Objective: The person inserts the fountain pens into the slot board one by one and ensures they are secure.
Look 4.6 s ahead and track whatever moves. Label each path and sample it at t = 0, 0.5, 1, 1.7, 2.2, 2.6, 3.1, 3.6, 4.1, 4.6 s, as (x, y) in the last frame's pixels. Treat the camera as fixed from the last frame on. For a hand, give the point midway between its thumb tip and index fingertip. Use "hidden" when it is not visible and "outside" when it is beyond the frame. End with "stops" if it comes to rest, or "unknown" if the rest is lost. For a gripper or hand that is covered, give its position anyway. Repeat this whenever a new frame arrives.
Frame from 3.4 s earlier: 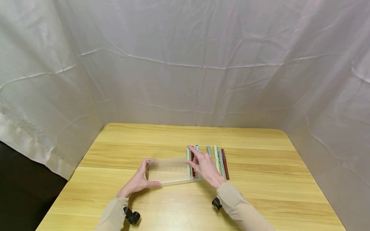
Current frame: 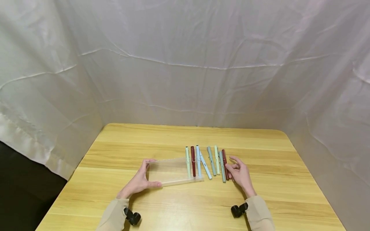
dark red fountain pen: (225, 165) (227, 168) (228, 170) stops

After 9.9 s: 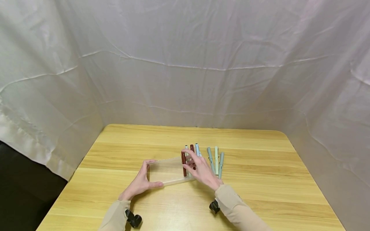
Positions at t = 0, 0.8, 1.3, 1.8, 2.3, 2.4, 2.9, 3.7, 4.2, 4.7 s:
right hand: (183, 158) (183, 157) (182, 154) (182, 154) (182, 154) (182, 154) (187, 154) (214, 157) (225, 159) (224, 160)

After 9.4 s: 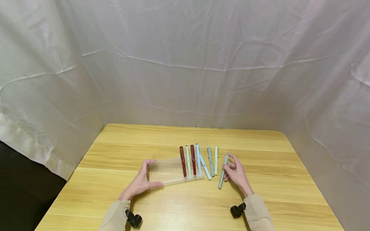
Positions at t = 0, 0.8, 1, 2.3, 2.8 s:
gray-blue fountain pen: (223, 171) (222, 166) (221, 165) (207, 158) (200, 157)
right hand: (226, 160) (227, 155) (227, 154) (210, 147) (202, 146)

